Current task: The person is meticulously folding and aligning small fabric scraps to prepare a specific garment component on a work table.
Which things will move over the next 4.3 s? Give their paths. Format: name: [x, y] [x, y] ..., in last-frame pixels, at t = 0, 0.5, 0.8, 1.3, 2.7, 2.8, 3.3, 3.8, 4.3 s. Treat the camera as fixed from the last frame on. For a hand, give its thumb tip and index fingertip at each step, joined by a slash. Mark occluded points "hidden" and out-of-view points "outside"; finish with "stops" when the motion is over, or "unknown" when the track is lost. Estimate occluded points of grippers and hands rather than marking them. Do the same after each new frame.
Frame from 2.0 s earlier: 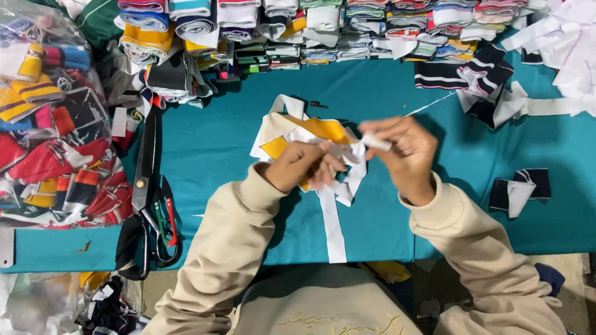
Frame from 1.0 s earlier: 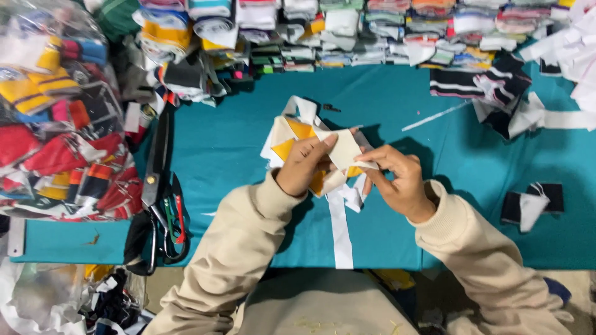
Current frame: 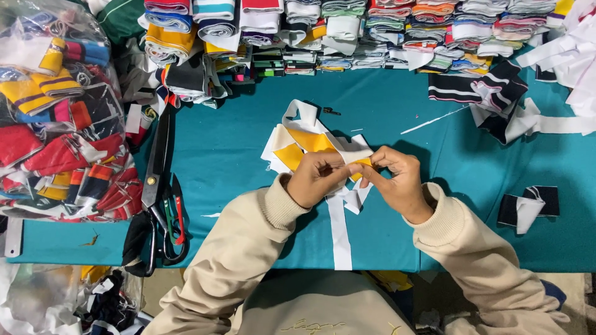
yellow and cream fabric strip: [350, 159] [346, 153] [345, 153] [340, 152] [346, 155] [346, 155] [352, 159] [347, 153] [347, 154]
left hand: [360, 165]/[352, 179] [340, 139]/[347, 154] [344, 141]/[341, 162] [338, 141]/[340, 148] [337, 142]/[345, 147] [338, 140]/[348, 150] [352, 160]/[358, 158] [337, 147]/[345, 138] [339, 146]/[344, 135]
right hand: [354, 163]/[361, 171] [361, 160]/[365, 147] [360, 163]/[367, 151] [359, 164]/[364, 151] [368, 166]/[359, 165] [371, 160]/[360, 159] [362, 157]/[357, 150] [364, 158]/[370, 146] [359, 163]/[366, 150]

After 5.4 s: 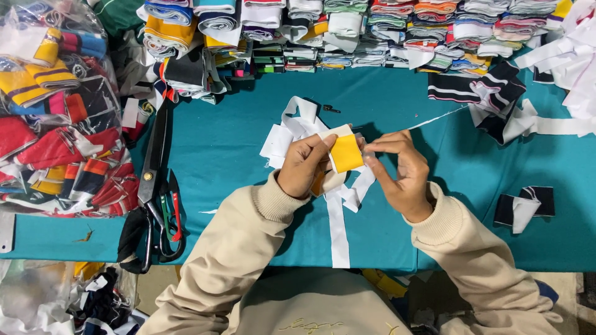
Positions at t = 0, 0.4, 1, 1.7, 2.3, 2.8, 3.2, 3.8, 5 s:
yellow and cream fabric strip: [344, 153] [346, 155] [350, 158] [351, 159] [357, 161] [351, 154] [349, 155] [341, 148] [347, 161]
left hand: [328, 141]/[340, 138] [333, 138]/[339, 154] [340, 146]/[346, 158] [343, 155]/[349, 157] [340, 145]/[353, 159] [339, 145]/[350, 155] [344, 153]/[350, 148] [331, 138]/[341, 133] [334, 143]/[345, 145]
right hand: [369, 153]/[367, 148] [362, 160]/[351, 158] [362, 168]/[356, 166] [379, 168]/[370, 166] [368, 152]/[364, 147] [360, 156]/[363, 143] [360, 156]/[361, 144] [371, 146]/[368, 143] [360, 168]/[350, 168]

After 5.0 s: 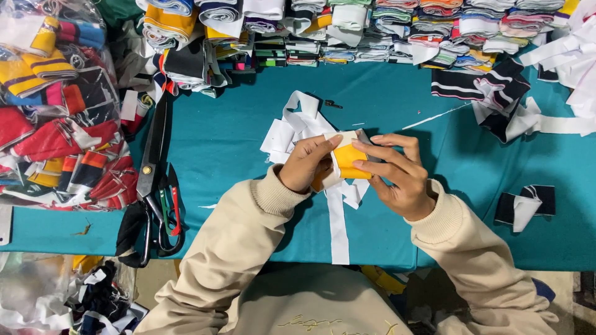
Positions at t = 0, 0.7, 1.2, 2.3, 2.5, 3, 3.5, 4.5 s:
left hand: [336, 139]/[348, 141] [329, 128]/[340, 125] [352, 151]/[353, 134] [354, 154]/[353, 135] [348, 146]/[348, 130] [336, 140]/[341, 126] [336, 139]/[344, 132] [323, 128]/[330, 137]
right hand: [362, 165]/[353, 164] [373, 165]/[359, 161] [361, 155]/[357, 151] [361, 154]/[365, 154] [361, 154]/[366, 148] [354, 162]/[346, 157] [354, 168]/[346, 169] [349, 180]/[341, 182]

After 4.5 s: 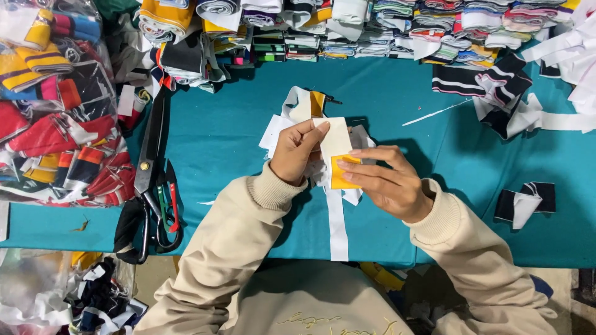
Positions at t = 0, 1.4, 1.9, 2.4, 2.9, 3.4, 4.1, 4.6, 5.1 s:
yellow and cream fabric strip: [339, 156] [344, 152] [346, 151] [341, 144] [339, 144] [333, 142] [342, 152] stops
left hand: [324, 124]/[330, 134] [346, 131]/[360, 128] [352, 156]/[356, 132] [351, 140]/[353, 113] [346, 136]/[349, 108] [337, 125]/[341, 102] [344, 140]/[354, 123] [332, 136]/[345, 132] [340, 123]/[357, 131]
right hand: [349, 177]/[341, 179] [356, 156]/[347, 152] [356, 156]/[354, 142] [353, 159]/[365, 135] [349, 163]/[361, 141] [361, 151]/[360, 144] [359, 153]/[342, 155] [349, 168]/[336, 168] [355, 163]/[342, 156]

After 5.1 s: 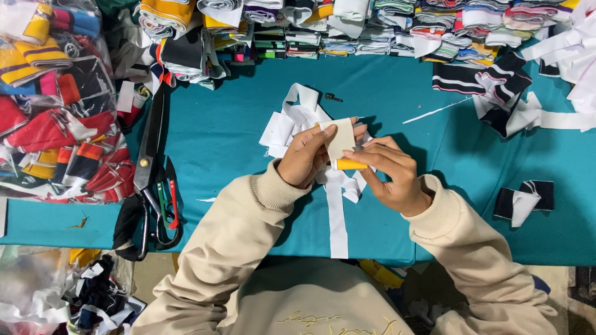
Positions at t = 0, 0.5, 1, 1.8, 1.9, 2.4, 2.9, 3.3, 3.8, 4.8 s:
yellow and cream fabric strip: [345, 151] [353, 148] [350, 145] [339, 139] [339, 140] [342, 142] [344, 150] [348, 153] [350, 148] [345, 146]
left hand: [341, 121]/[358, 129] [349, 151]/[357, 145] [343, 144]/[353, 130] [340, 126]/[354, 115] [341, 129]/[355, 117] [347, 130]/[361, 122] [339, 145]/[354, 140] [335, 139]/[349, 133] [341, 127]/[359, 123] [347, 138]/[351, 117]
right hand: [356, 161]/[343, 154] [361, 152]/[366, 127] [358, 152]/[352, 143] [367, 143]/[362, 136] [368, 142]/[364, 134] [364, 145]/[371, 129] [354, 155]/[344, 157] [352, 168]/[346, 161] [360, 154]/[350, 144] [360, 148]/[354, 141]

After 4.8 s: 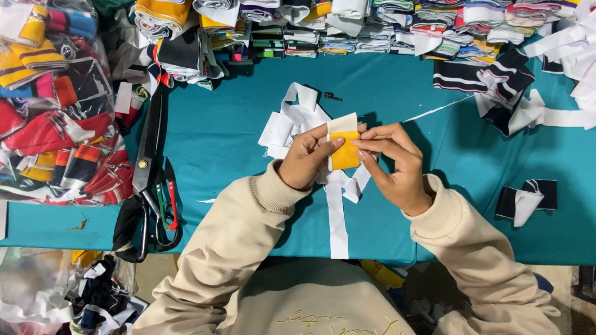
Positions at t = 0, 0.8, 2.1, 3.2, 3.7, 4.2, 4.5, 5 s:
yellow and cream fabric strip: [344, 146] [350, 148] [349, 152] [381, 36] hidden hidden hidden hidden
bunch of white fabric strips: [310, 128] [310, 128] [310, 128] [310, 128] [310, 128] [308, 144] [307, 147] [303, 152]
left hand: [345, 138]/[350, 116] [342, 137]/[350, 122] [336, 153]/[339, 147] [341, 139]/[346, 118] [338, 138]/[339, 127] [334, 165]/[334, 137] [320, 128]/[319, 125] [329, 120]/[331, 119]
right hand: [359, 148]/[353, 141] [362, 151]/[351, 151] [358, 147]/[351, 144] [404, 16]/[398, 4] unknown

